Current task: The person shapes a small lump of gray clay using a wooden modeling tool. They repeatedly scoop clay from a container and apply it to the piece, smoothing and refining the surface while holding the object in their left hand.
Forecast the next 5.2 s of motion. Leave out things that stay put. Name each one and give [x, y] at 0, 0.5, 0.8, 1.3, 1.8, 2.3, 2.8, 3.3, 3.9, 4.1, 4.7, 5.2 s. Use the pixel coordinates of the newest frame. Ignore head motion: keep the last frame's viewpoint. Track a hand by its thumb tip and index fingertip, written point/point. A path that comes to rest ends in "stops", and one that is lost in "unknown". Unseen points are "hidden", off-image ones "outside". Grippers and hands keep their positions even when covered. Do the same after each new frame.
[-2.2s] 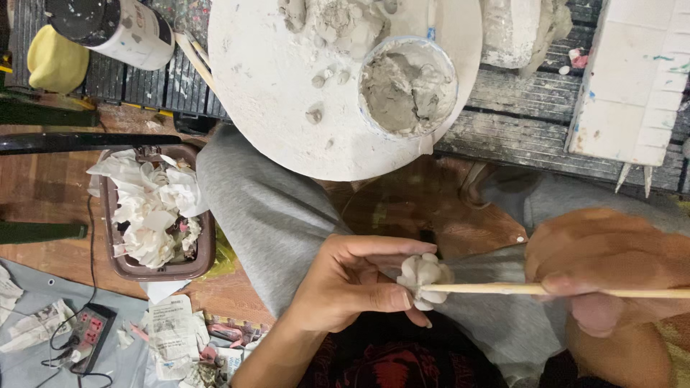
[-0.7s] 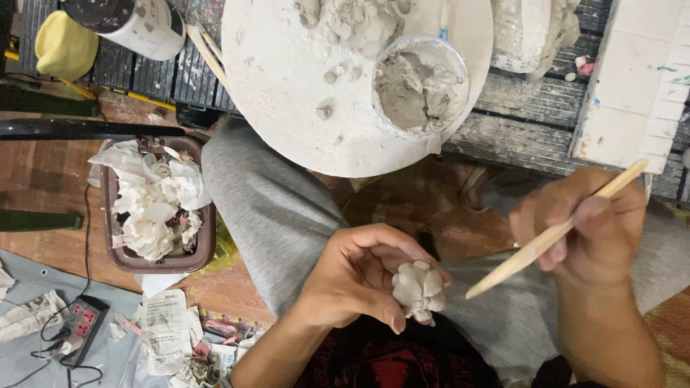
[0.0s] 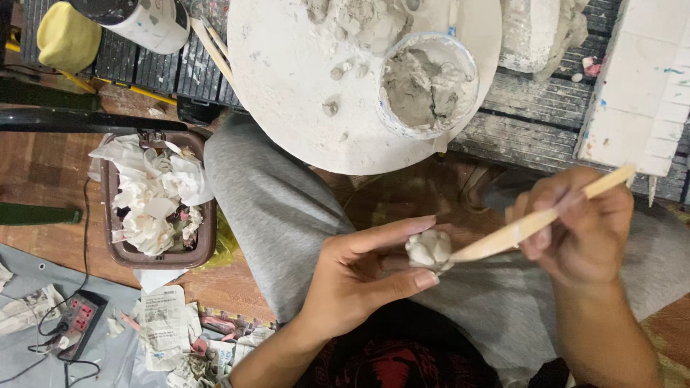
small gray sculpted clay piece: [429, 250] [429, 273] [429, 274] [419, 252] [423, 260] [423, 261] [419, 257] [418, 258] [422, 265] [426, 270] [434, 276] [431, 282]
wooden modeling tool: [539, 219] [572, 255] [567, 327] [573, 304] [558, 334] [553, 329] [523, 331] [518, 337] [573, 315] [563, 313] [582, 355] [546, 355]
left hand: [425, 279]/[431, 218] [440, 322]/[431, 251] [447, 318]/[431, 246] [412, 280]/[415, 232] [414, 281]/[419, 222] [413, 283]/[418, 225] [409, 276]/[417, 223] [408, 274]/[417, 223] [396, 267]/[422, 227] [405, 272]/[426, 233] [415, 290]/[433, 236] [420, 301]/[434, 250]
right hand: [575, 199]/[550, 217] [597, 270]/[572, 263] [576, 340]/[572, 329] [594, 305]/[569, 298] [584, 348]/[568, 330] [575, 350]/[553, 331] [527, 360]/[529, 333] [528, 370]/[526, 344] [581, 360]/[568, 331] [624, 333]/[604, 301] [566, 363]/[570, 353] outside/[569, 365]

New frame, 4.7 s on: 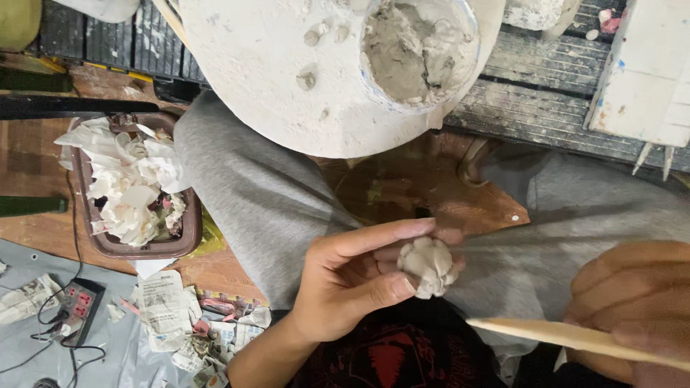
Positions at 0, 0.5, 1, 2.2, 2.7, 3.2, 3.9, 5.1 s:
small gray sculpted clay piece: [427, 266] [424, 273] [423, 270] [423, 266] [418, 261] stops
wooden modeling tool: [588, 339] [550, 342] [544, 335] [534, 350] [524, 349] [521, 348] [513, 351] [523, 346]
left hand: [405, 283]/[425, 221] [413, 294]/[426, 236] [412, 289]/[424, 235] [412, 299]/[418, 237] [410, 295]/[414, 238] [408, 289]/[412, 237] [403, 282]/[410, 236] [396, 276]/[410, 224]
right hand: [570, 348]/[575, 337] [561, 378]/[575, 354] [541, 352]/[561, 344] [548, 374]/[557, 367] [547, 385]/[543, 347] outside/[539, 348] [551, 387]/[542, 352] [557, 378]/[544, 350]

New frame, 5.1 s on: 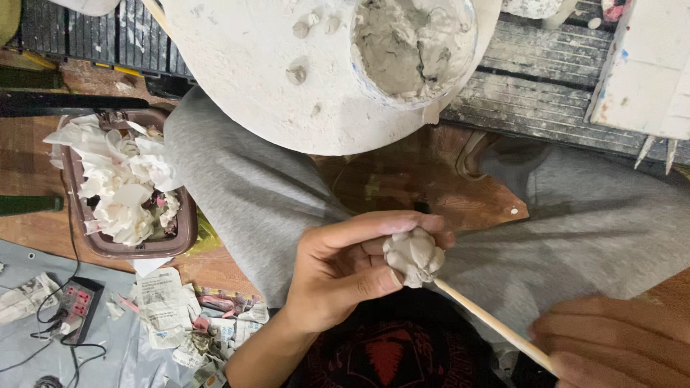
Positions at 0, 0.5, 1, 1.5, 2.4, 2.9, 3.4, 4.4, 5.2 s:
small gray sculpted clay piece: [413, 257] [410, 228] [408, 228] [411, 234] [406, 231] [409, 237] [411, 242] [397, 226] [399, 231]
wooden modeling tool: [523, 344] [540, 307] [537, 310] [543, 313] [523, 314] [530, 315] [540, 317] [578, 278] [550, 310]
left hand: [394, 276]/[408, 223] [395, 242]/[404, 190] [398, 244]/[404, 192] [397, 248]/[409, 198] [397, 249]/[400, 196] [397, 252]/[407, 203] [396, 255]/[409, 205] [379, 241]/[394, 198] [389, 251]/[394, 207]
right hand: [557, 376]/[544, 348] [526, 344]/[531, 302] [522, 346]/[515, 299] [526, 346]/[526, 302] [504, 345]/[505, 303] [515, 345]/[512, 304] [520, 348]/[526, 306] [553, 326]/[559, 300] [526, 329]/[523, 304]

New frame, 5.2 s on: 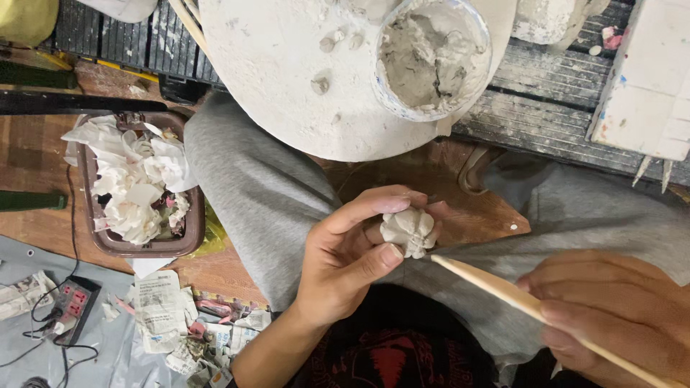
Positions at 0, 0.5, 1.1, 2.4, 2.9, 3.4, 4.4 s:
small gray sculpted clay piece: [409, 232] [408, 232] [406, 231] [419, 257] [402, 209] [394, 196] [384, 208]
wooden modeling tool: [550, 315] [541, 313] [536, 316] [484, 314] [542, 233] [571, 188] [578, 205]
left hand: [398, 251]/[404, 209] [402, 257]/[405, 216] [393, 251]/[401, 213] [417, 294]/[417, 232] [384, 224]/[397, 178] [398, 208]/[400, 170] [403, 239]/[380, 170]
right hand: [526, 333]/[524, 308] [524, 323]/[519, 300] [514, 330]/[511, 301] [444, 348]/[456, 332] [519, 258]/[524, 236] [561, 183]/[541, 162] [577, 199]/[552, 191]

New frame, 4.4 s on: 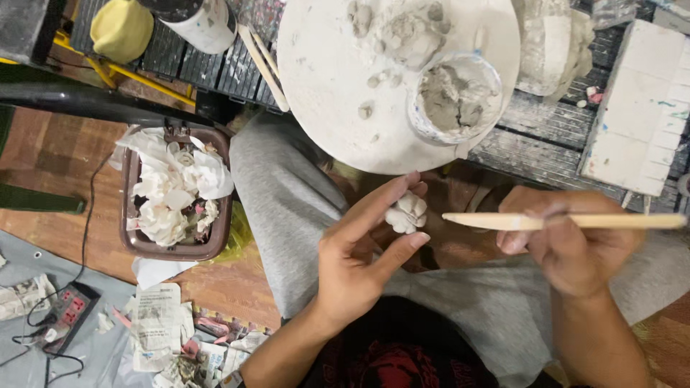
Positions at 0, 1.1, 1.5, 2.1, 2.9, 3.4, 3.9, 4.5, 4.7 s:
small gray sculpted clay piece: [406, 212] [416, 228] [418, 230] [408, 219] [415, 220] [415, 221] [411, 218] [394, 207] [393, 204]
wooden modeling tool: [561, 221] [553, 272] [556, 260] [565, 206] [510, 283] [504, 289] [540, 256] [487, 185] [487, 186]
left hand: [419, 240]/[406, 180] [432, 253]/[424, 211] [433, 257]/[426, 212] [420, 250]/[415, 189] [425, 246]/[425, 194] [426, 247]/[424, 195] [420, 247]/[418, 192] [403, 230]/[403, 186] [402, 226]/[402, 182]
right hand: [560, 216]/[540, 209] [533, 254]/[516, 240] [555, 242]/[526, 237] [576, 213]/[553, 201] [494, 282]/[487, 271] [485, 291]/[478, 275] [543, 274]/[526, 250] [502, 176]/[475, 175] [502, 180]/[476, 179]

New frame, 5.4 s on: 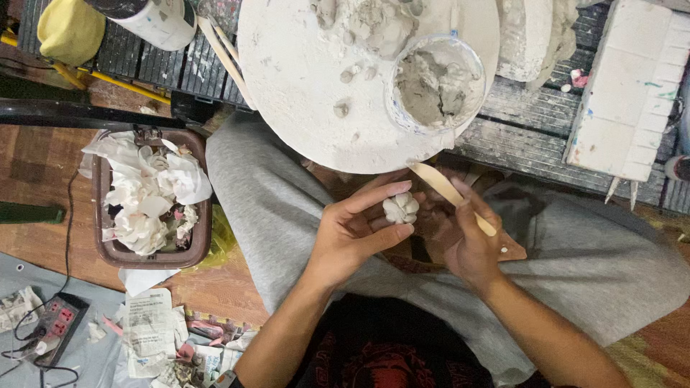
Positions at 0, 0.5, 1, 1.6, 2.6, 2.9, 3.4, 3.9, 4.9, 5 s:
small gray sculpted clay piece: [400, 208] [393, 206] [396, 222] [414, 245] [435, 254] [441, 262] [443, 265] [437, 258] [443, 264] [439, 259]
wooden modeling tool: [454, 196] [445, 201] [488, 212] [487, 227] [517, 233] [512, 233] stops
left hand: [406, 232]/[409, 185] [400, 230]/[402, 180] [406, 249]/[406, 194] [426, 278]/[411, 215] [430, 287]/[428, 230] [421, 291]/[429, 230] [435, 298]/[426, 223] [442, 291]/[411, 204] [436, 291]/[428, 241] [437, 296]/[421, 223]
right hand: [463, 201]/[448, 182] [459, 208]/[440, 189] [501, 225]/[485, 217] [417, 273]/[465, 245] [432, 264]/[488, 254] [433, 275]/[488, 258] [433, 275]/[481, 269] [425, 269]/[484, 263] [430, 273]/[485, 259] [431, 272]/[449, 250]

